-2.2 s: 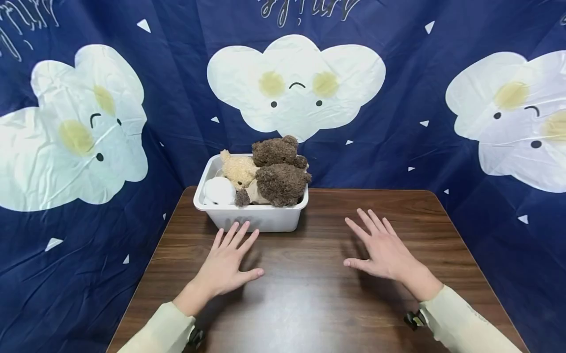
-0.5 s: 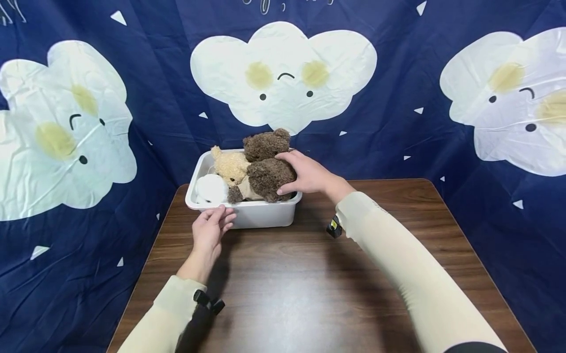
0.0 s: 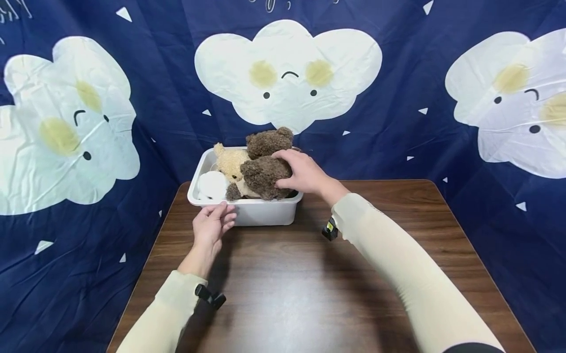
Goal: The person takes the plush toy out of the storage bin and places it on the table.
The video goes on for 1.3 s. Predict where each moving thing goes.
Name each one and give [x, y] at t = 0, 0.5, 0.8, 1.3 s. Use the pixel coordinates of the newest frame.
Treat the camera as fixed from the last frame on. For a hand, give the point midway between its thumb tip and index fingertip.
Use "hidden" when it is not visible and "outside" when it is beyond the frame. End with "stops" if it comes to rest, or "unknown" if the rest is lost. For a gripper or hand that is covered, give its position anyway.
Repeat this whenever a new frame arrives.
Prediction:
brown teddy bear in beige shirt: [264, 180] [259, 177] [261, 169] [270, 148]
right hand: [265, 169] [260, 164] [264, 152] [278, 117]

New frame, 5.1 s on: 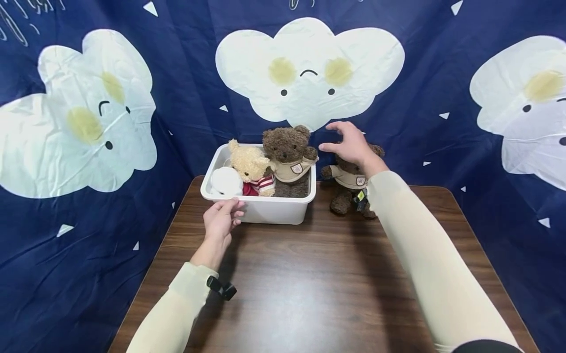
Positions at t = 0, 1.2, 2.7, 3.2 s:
brown teddy bear in beige shirt: [290, 162] [286, 166] [291, 155] [315, 120]
right hand: [317, 135] [277, 144] [291, 124] [335, 87]

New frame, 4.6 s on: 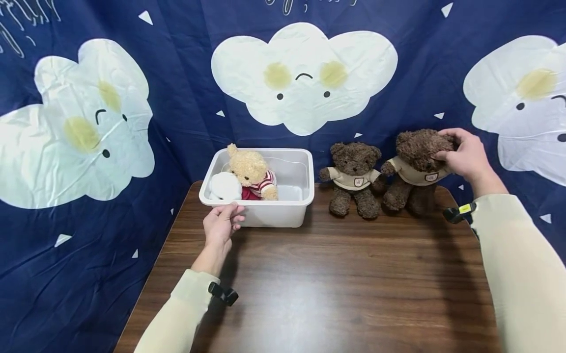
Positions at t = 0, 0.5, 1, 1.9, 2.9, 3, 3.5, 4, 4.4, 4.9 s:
brown teddy bear in beige shirt: [416, 170] [410, 177] [407, 182] [411, 181] [402, 180] stops
right hand: [431, 144] [425, 153] [421, 159] [427, 144] [312, 137] [300, 139] [254, 156] [240, 164] [240, 161] [246, 157]

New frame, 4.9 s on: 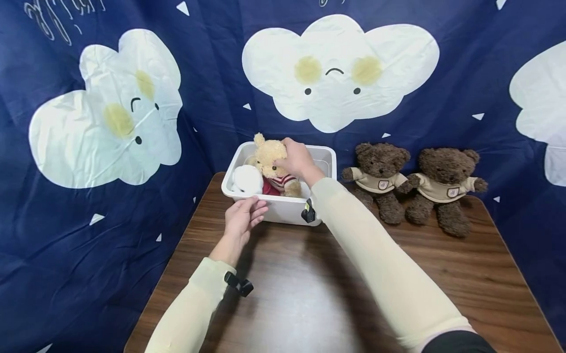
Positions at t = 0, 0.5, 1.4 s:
cream teddy bear in striped sweater: [276, 170] [280, 163] [322, 135]
right hand: [270, 152] [274, 144] [337, 99]

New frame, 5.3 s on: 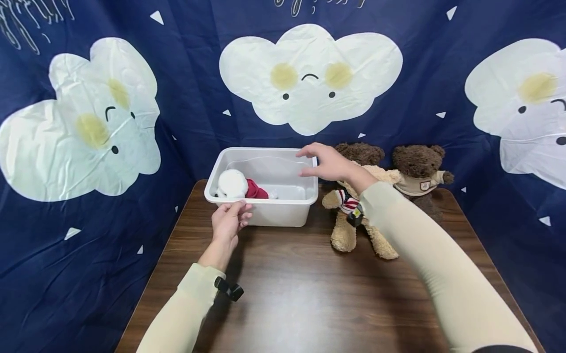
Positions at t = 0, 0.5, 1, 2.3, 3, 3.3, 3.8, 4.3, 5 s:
white plush dog in red jacket: [239, 185] [239, 185] [233, 184] [246, 179] [281, 161] [305, 145] [366, 136] [423, 149] [443, 199]
right hand: [290, 164] [233, 175] [222, 179] [241, 165] [281, 139] [311, 123] [378, 115] [441, 127] [458, 181]

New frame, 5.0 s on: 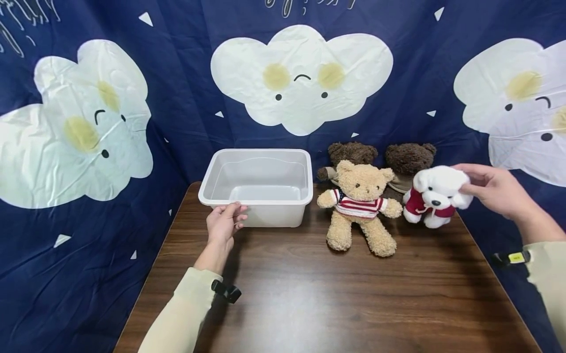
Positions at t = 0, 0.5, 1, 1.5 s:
white plush dog in red jacket: [435, 196] [429, 214] [421, 224] [418, 228]
right hand: [449, 179] [440, 200] [430, 210] [427, 214]

